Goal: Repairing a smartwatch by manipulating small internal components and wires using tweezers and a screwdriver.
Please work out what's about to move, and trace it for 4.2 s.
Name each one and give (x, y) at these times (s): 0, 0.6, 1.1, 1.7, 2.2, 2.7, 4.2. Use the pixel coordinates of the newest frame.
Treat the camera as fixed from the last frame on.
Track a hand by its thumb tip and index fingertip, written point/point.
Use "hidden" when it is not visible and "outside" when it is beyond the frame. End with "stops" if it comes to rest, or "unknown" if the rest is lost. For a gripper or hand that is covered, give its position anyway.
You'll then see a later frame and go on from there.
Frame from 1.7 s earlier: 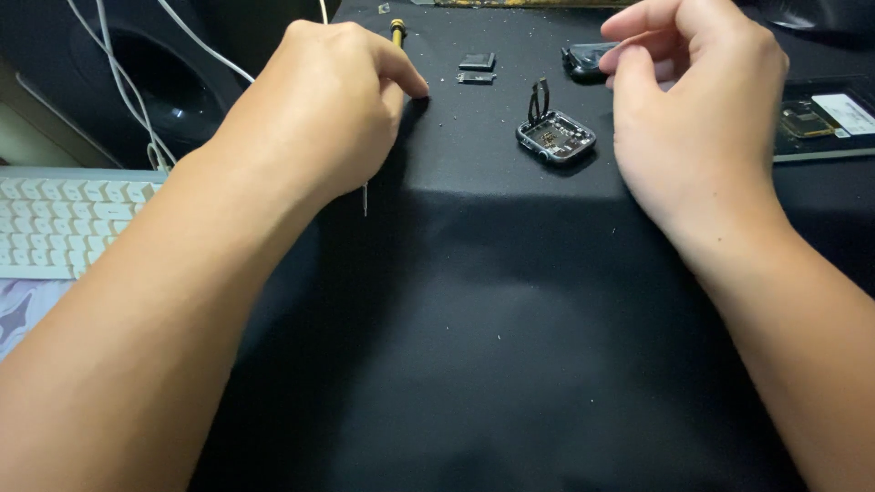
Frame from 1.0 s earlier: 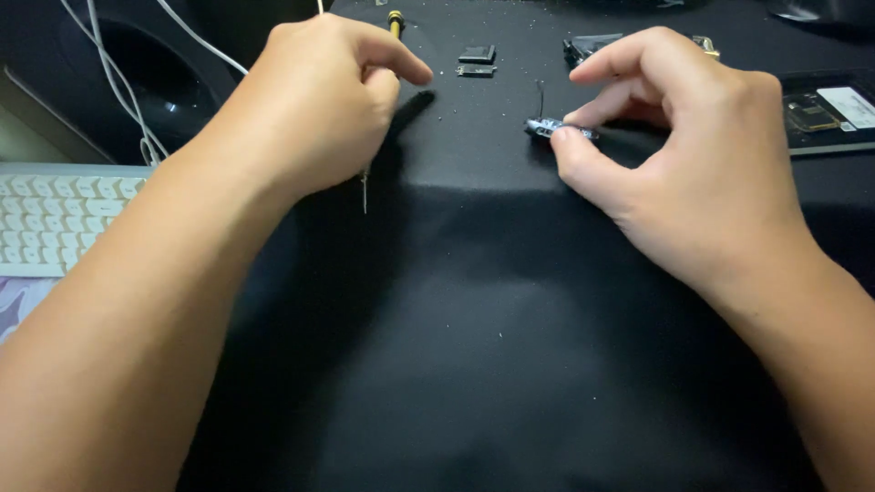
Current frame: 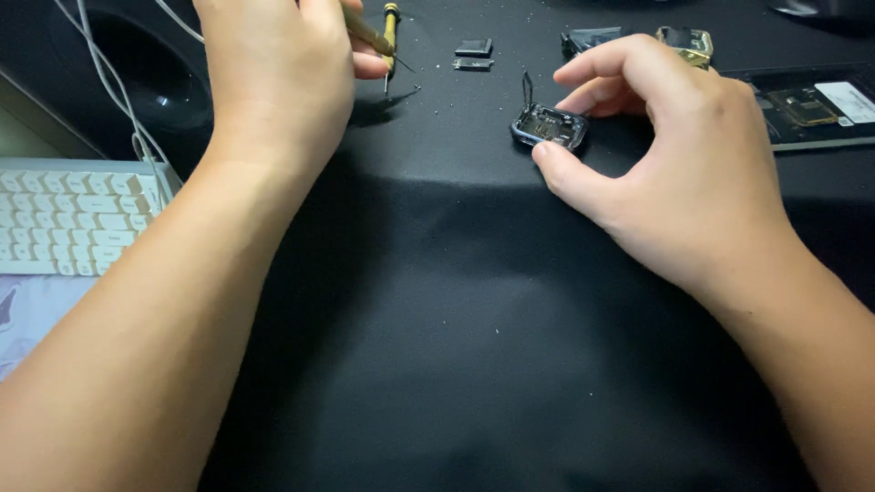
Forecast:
open smartwatch case: (550, 128) (548, 127) (545, 129) (545, 129) (545, 129) (545, 129) (540, 109)
brass screwdriver with red band: (355, 23) (353, 31) (468, 21) (475, 41) (475, 43) (476, 43) (535, 79)
left hand: outside outside/(348, 16) outside outside/(446, 3) outside/(450, 7) outside/(450, 5) (509, 28)/(522, 43)
right hand: (542, 156)/(562, 88) (540, 157)/(560, 90) (557, 110)/(572, 76) (558, 118)/(570, 99) (556, 120)/(569, 103) (551, 123)/(572, 102) (550, 116)/(588, 104)

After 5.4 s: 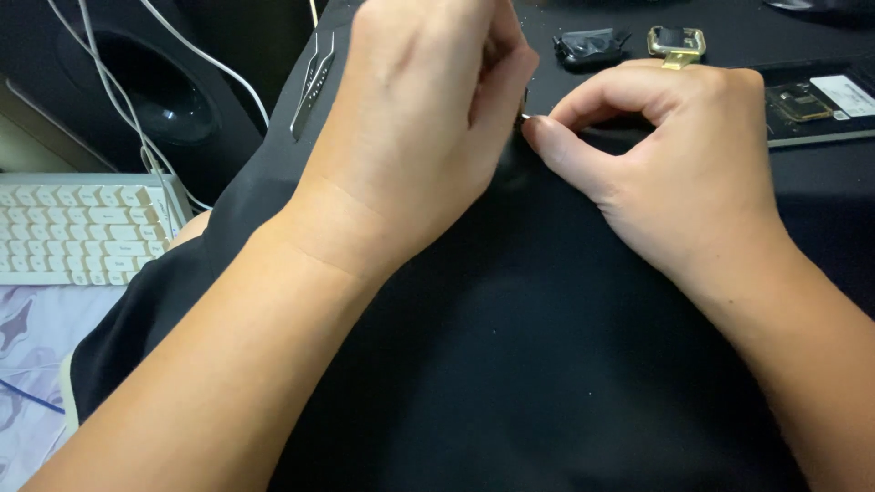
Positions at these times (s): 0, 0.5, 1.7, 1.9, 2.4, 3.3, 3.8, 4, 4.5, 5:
brass screwdriver with red band: hidden (503, 60) (408, 19) (331, 35) (302, 51) (294, 67) (296, 71) (298, 71) (291, 83) (292, 83)
left hand: (501, 55)/(498, 59) (489, 58)/(553, 18) outside/(467, 26) outside/(343, 1) (290, 16)/outside (276, 47)/(267, 3) (284, 54)/(277, 11) (288, 55)/(283, 11) (265, 59)/(262, 21) (263, 64)/(259, 25)
right hand: (536, 125)/(546, 138) (543, 126)/(549, 137) (530, 133)/(578, 100) (533, 142)/(579, 88) (536, 139)/(567, 82) (533, 146)/(558, 83) (531, 153)/(562, 79) (525, 159)/(559, 82) (516, 165)/(554, 88) (519, 164)/(554, 88)

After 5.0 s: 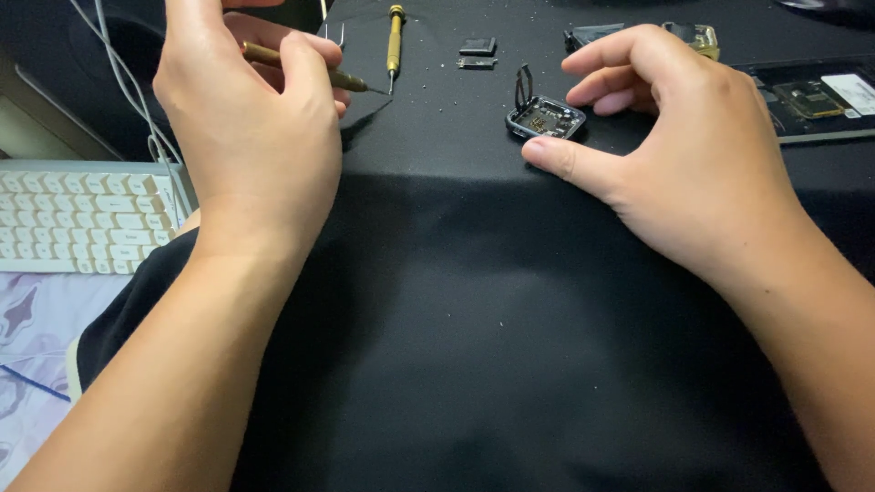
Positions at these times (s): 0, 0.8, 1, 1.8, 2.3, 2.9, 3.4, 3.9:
brass screwdriver with red band: (308, 70) (458, 79) (462, 83) (467, 87) (457, 85) (326, 41) (364, 47) (308, 17)
left hand: (280, 50)/(277, 10) (452, 47)/(417, 3) (458, 55)/(423, 8) (459, 63)/(428, 13) (449, 53)/(415, 9) (341, 26)/outside outside/(343, 12) outside/(310, 8)
right hand: (531, 156)/(568, 80) (551, 132)/(554, 93) (552, 127)/(557, 100) (550, 129)/(564, 120) (539, 150)/(563, 93) stops

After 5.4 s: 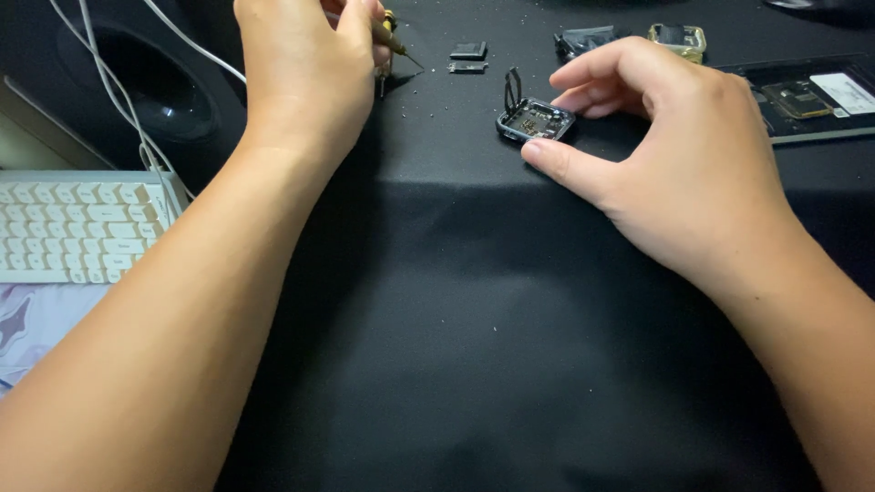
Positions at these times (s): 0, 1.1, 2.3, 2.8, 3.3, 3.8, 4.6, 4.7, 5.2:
open smartwatch case: (535, 123) (531, 121) (531, 121) (535, 117) (548, 116) (552, 117) (556, 118) (558, 119) hidden
brass screwdriver with red band: (375, 31) (463, 47) (464, 50) (451, 32) (488, 41) (489, 42) (507, 46) (509, 54) hidden
left hand: outside/(376, 16) (461, 23)/(432, 7) (469, 27)/outside (483, 22)/(440, 8) (522, 52)/(495, 24) (523, 57)/(500, 23) (545, 61)/(534, 12) (550, 52)/(549, 13) (522, 88)/outside
right hand: (530, 152)/(556, 95) (540, 123)/(559, 109) (548, 122)/(557, 107) (528, 141)/(585, 44) (532, 117)/(588, 49) (527, 116)/(586, 51) (539, 123)/(587, 51) (536, 122)/(586, 51) (552, 130)/(589, 50)

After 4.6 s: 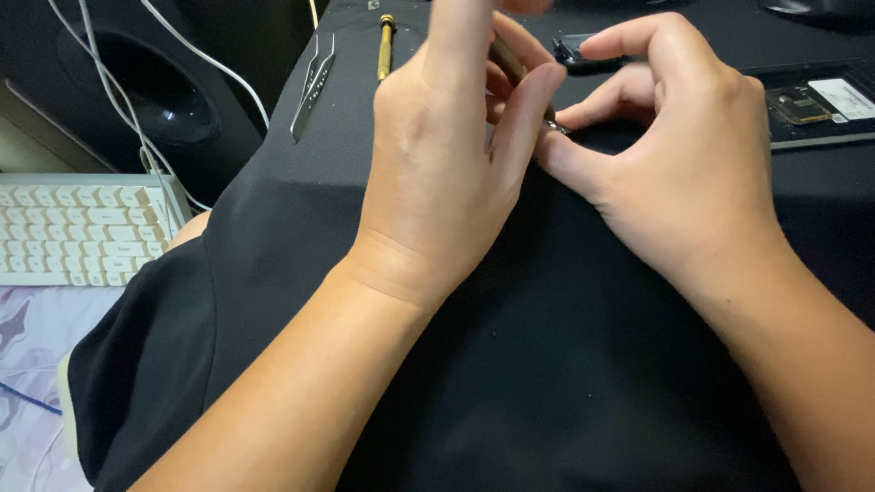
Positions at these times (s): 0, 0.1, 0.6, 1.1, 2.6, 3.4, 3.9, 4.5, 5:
open smartwatch case: (555, 127) (557, 128) hidden hidden (541, 128) (538, 135) (531, 143) (530, 141) (522, 146)
brass screwdriver with red band: (506, 57) (508, 66) hidden hidden (336, 210) (404, 104) (444, 42) (418, 47) (416, 55)
narrow metal watch module: hidden hidden hidden hidden (460, 76) (473, 77) (508, 89) (488, 90) (482, 100)
left hand: (544, 73)/(533, 25) (549, 64)/(548, 27) (521, 99)/(592, 14) (533, 94)/(615, 18) (295, 22)/(332, 8) (460, 78)/(455, 76) (483, 94)/(475, 91) (463, 94)/(451, 99) (459, 104)/(452, 105)
right hand: (538, 132)/(586, 61) (536, 131)/(585, 61) (551, 138)/(587, 60) (561, 139)/(592, 64) (536, 158)/(561, 58) (547, 167)/(561, 58) (554, 172)/(551, 63) (506, 165)/(506, 140) (514, 164)/(501, 143)

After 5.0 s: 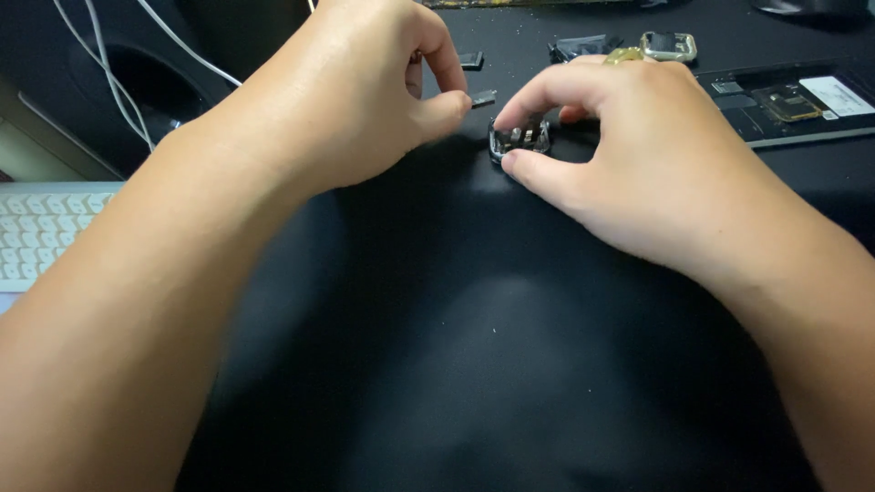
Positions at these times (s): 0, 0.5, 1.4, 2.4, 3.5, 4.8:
open smartwatch case: (520, 142) (519, 132) (522, 127) (514, 129) (561, 140) (597, 125)
brass screwdriver with red band: (416, 57) hidden hidden hidden (448, 110) (474, 83)
narrow metal watch module: (480, 98) (506, 115) (518, 112) hidden (575, 122) (604, 93)
left hand: (457, 104)/(451, 104) (490, 116)/(481, 114) (498, 113)/(483, 110) (480, 103)/(500, 113) (526, 115)/(547, 147) (549, 106)/(498, 170)
right hand: (512, 160)/(499, 140) (525, 156)/(500, 135) (528, 154)/(508, 134) (526, 152)/(501, 130) (580, 103)/(567, 75) unknown

